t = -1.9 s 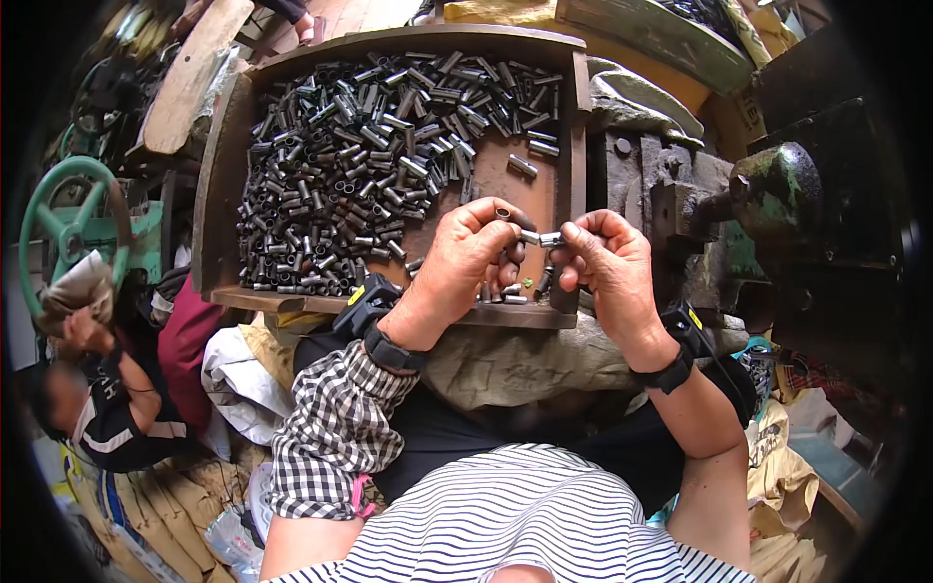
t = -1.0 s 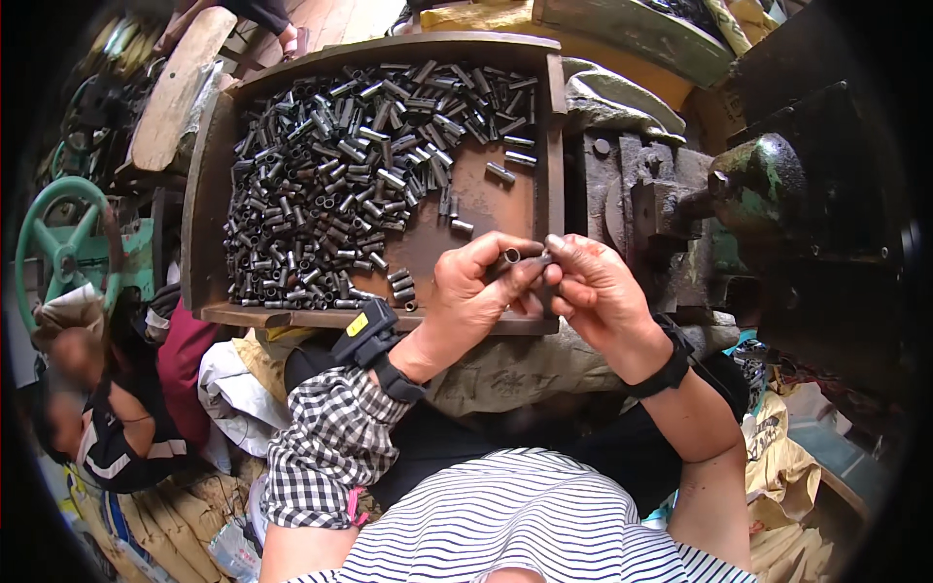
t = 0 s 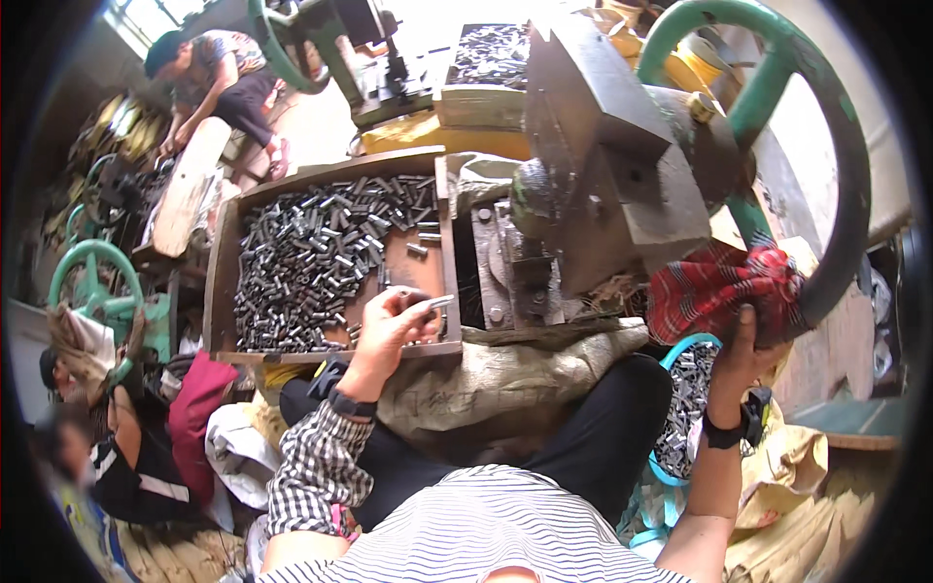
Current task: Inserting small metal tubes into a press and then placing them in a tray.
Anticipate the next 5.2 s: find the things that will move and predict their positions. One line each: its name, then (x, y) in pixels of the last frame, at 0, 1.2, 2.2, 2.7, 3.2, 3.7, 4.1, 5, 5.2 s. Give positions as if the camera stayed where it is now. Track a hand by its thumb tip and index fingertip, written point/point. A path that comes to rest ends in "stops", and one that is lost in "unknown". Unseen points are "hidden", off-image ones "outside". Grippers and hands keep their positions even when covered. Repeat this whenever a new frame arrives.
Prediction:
green press handwheel with red cloth: (765, 160) (763, 151) (767, 175) (768, 188) (660, 288) stops
shiny metal tube: (439, 300) (506, 254) (502, 255) (508, 253) (397, 306) hidden hidden hidden hidden
small metal tube: (417, 251) (417, 251) (417, 251) (417, 251) (417, 251) (413, 238) (428, 279) (431, 295) (424, 316)
left hand: (424, 304)/(423, 299) (504, 253)/(502, 252) (494, 255)/(501, 250) (505, 253)/(501, 251) (396, 313)/(394, 299) (396, 302)/(397, 298) (401, 301)/(401, 294) (422, 298)/(427, 293) (433, 320)/(437, 309)
right hand: (751, 308)/(770, 282) (854, 197)/(852, 186) unknown

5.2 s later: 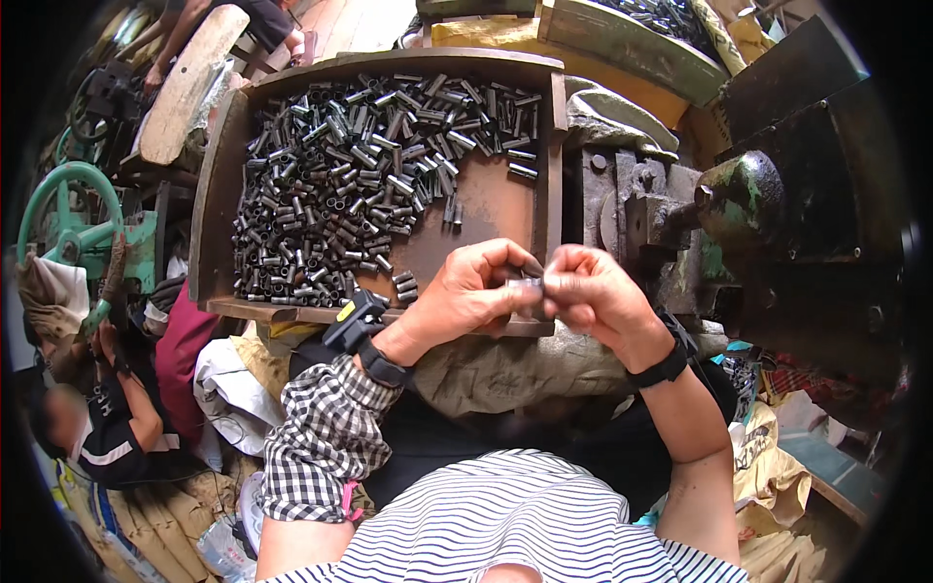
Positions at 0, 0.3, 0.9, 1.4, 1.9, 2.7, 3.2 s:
small metal tube: (526, 286) (534, 295) (511, 256) hidden hidden hidden hidden
small metal tube: (522, 172) (522, 172) (522, 172) (505, 160) (539, 265) (532, 259) (537, 279)
dark metal tube: hidden hidden hidden hidden (498, 265) (492, 241) (502, 262)
left hand: (538, 294)/(539, 276) (529, 301)/(544, 277) (503, 271)/(514, 244) (495, 285)/(481, 265) (504, 272)/(499, 261) (509, 251)/(517, 247) (528, 275)/(527, 276)
right hand: (556, 272)/(554, 275) (563, 284)/(562, 280) (524, 243)/(533, 250) (516, 177)/(517, 169) (545, 271)/(539, 254) (555, 252)/(551, 258) (561, 262)/(561, 266)

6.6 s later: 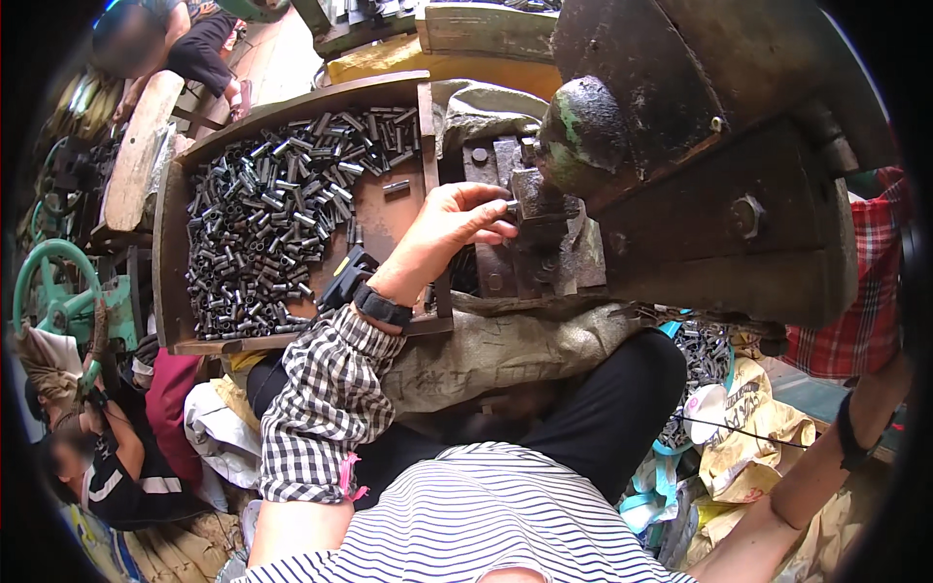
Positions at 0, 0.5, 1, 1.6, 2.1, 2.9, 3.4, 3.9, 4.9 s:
green press handwheel with red cloth: hidden (870, 247) (667, 368) stops
small metal tube: (512, 207) (516, 207) (390, 279) hidden hidden hidden hidden hidden hidden
small metal tube: (397, 188) (397, 188) (397, 188) (402, 187) (439, 255) (423, 264) (416, 260) (419, 263) hidden
left hand: (504, 206)/(509, 199) (517, 208)/(514, 201) (398, 292)/(393, 268) (391, 306)/(393, 289) (395, 302)/(391, 281) (396, 276)/(389, 264) (392, 253)/(401, 249) (400, 257)/(409, 257) (336, 276)/(340, 268)

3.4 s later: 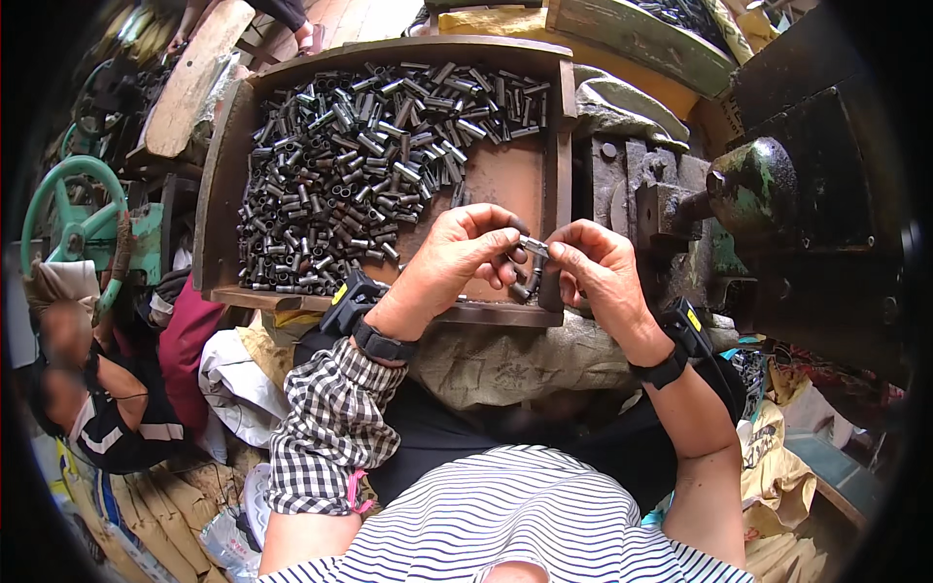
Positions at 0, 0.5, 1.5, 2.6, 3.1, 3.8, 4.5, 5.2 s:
shiny metal tube: hidden hidden (472, 197) (532, 273) (534, 262) (548, 255) (537, 249) (527, 268)
dark metal tube: hidden hidden hidden hidden (424, 254) (496, 231) (500, 232) (488, 240)
left hand: (514, 232)/(520, 230) (522, 238)/(527, 240) (431, 244)/(436, 235) (420, 268)/(408, 251) (426, 263)/(413, 248) (515, 242)/(514, 235) (514, 243)/(515, 247) (518, 259)/(510, 260)
right hand: (556, 245)/(551, 251) (558, 247)/(559, 248) (470, 197)/(488, 181) (538, 262)/(525, 258) (536, 268)/(532, 247) (564, 239)/(566, 235) (564, 241)/(565, 245) (546, 259)/(551, 257)

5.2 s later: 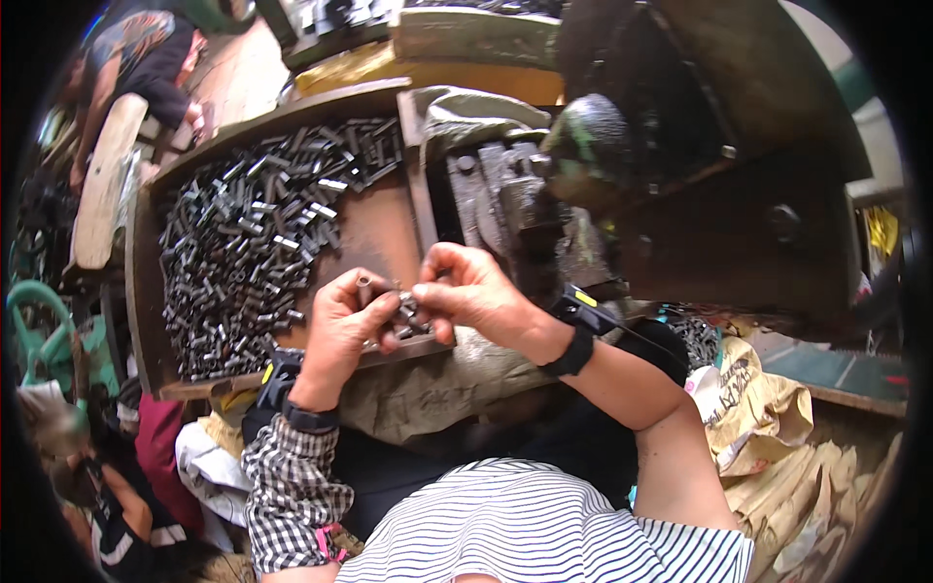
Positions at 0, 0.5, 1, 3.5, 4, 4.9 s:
green press handwheel with red cloth: (850, 87) (850, 87) (800, 143) hidden (845, 205) (770, 359)
shiny metal tube: (407, 302) (403, 294) (411, 272) (504, 212) (481, 218) hidden
left hand: (396, 296)/(391, 299) (384, 290)/(388, 285) (393, 275)/(392, 273) (499, 216)/(500, 206) (474, 223)/(468, 213) (353, 330)/(339, 315)
right hand: (419, 289)/(428, 285) (428, 312)/(441, 297) (804, 301)/(814, 283) unknown

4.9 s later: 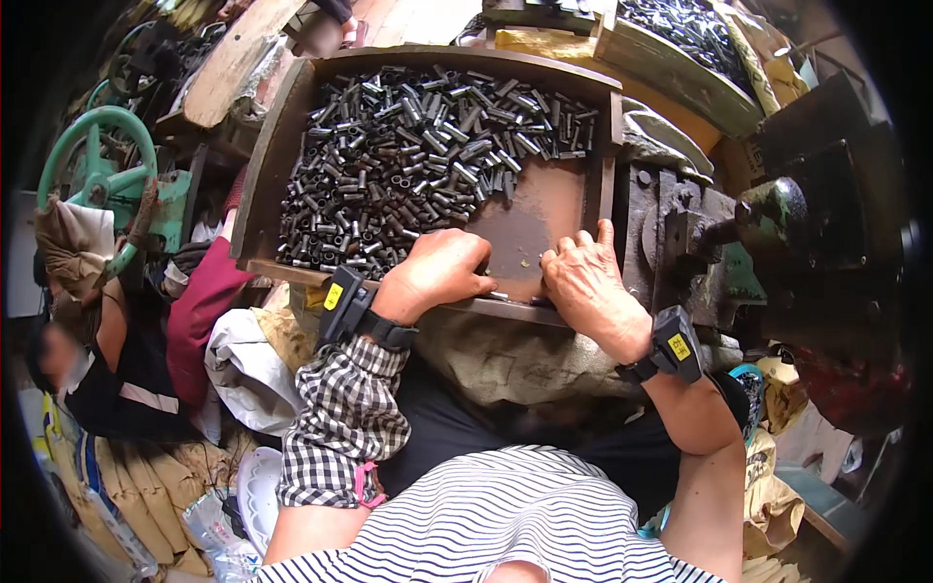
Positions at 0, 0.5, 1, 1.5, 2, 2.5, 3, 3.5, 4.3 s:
small metal tube: hidden hidden (510, 234) (577, 259) (571, 260) (571, 260) (571, 312) hidden hidden
small metal tube: hidden hidden hidden (579, 177) (579, 177) (579, 177) (579, 177) (572, 174) (605, 255)
left hand: (489, 281)/(477, 262) (469, 276)/(458, 263) (477, 277)/(462, 265) (555, 258)/(549, 253) (555, 250)/(560, 250) (556, 252)/(558, 253) (575, 329)/(583, 300) (515, 230)/(522, 218) (555, 283)/(552, 263)
right hand: (564, 278)/(562, 268) (509, 164)/(520, 154) (534, 239)/(530, 230) (583, 272)/(579, 264) (586, 263)/(577, 265) (592, 261)/(585, 264) (576, 308)/(573, 287) (580, 192)/(578, 182) (596, 265)/(609, 262)

